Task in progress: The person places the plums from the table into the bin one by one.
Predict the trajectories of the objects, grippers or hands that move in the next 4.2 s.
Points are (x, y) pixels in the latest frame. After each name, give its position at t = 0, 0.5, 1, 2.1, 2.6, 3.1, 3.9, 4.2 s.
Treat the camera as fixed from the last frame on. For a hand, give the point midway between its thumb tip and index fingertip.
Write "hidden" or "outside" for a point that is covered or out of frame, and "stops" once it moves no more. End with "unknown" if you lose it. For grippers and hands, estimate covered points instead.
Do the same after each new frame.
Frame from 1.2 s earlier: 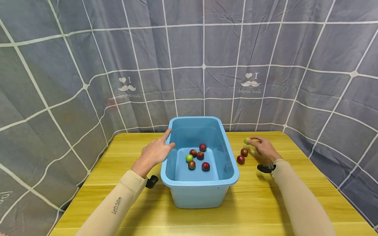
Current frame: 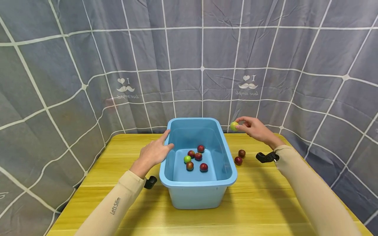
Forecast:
green plum: (234, 126) (224, 124) (212, 130) (206, 132) (208, 151) stops
right hand: (234, 126) (223, 125) (209, 130) (202, 132) (207, 130) (218, 127) (234, 128) (239, 133)

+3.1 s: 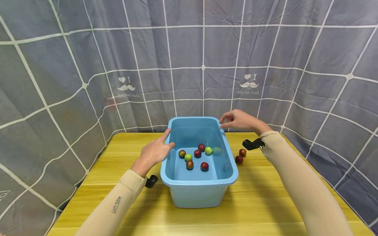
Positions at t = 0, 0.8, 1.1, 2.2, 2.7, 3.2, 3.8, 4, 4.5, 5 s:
brownish-red plum: (243, 153) (243, 153) (243, 153) (243, 153) (243, 153) (242, 152) (242, 152) (243, 151) (244, 146) (243, 141)
right hand: (219, 126) (235, 127) (239, 132) (244, 147) (243, 149) (241, 151) (242, 151) (242, 151) (242, 146) (242, 141)

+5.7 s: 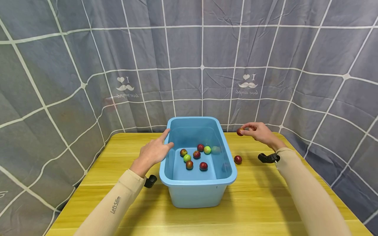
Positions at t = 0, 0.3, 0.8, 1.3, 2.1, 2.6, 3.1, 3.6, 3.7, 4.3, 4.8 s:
brownish-red plum: (240, 132) (238, 128) (231, 124) (223, 126) (208, 132) (203, 134) (201, 136) (211, 171) stops
right hand: (239, 131) (237, 128) (230, 124) (221, 125) (205, 133) (200, 135) (199, 136) (201, 136) (202, 134) (220, 128) (234, 132)

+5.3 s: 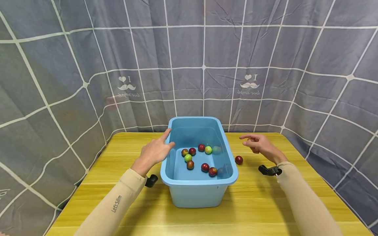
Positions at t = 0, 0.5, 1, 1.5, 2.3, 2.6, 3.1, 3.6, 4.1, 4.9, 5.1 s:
red plum: (239, 160) (239, 160) (239, 160) (239, 160) (239, 159) (240, 158) (241, 149) (240, 140) (237, 132) (222, 125) (218, 125)
right hand: (240, 141) (242, 149) (240, 154) (238, 158) (238, 159) (239, 158) (240, 149) (239, 139) (237, 132) (222, 125) (217, 124)

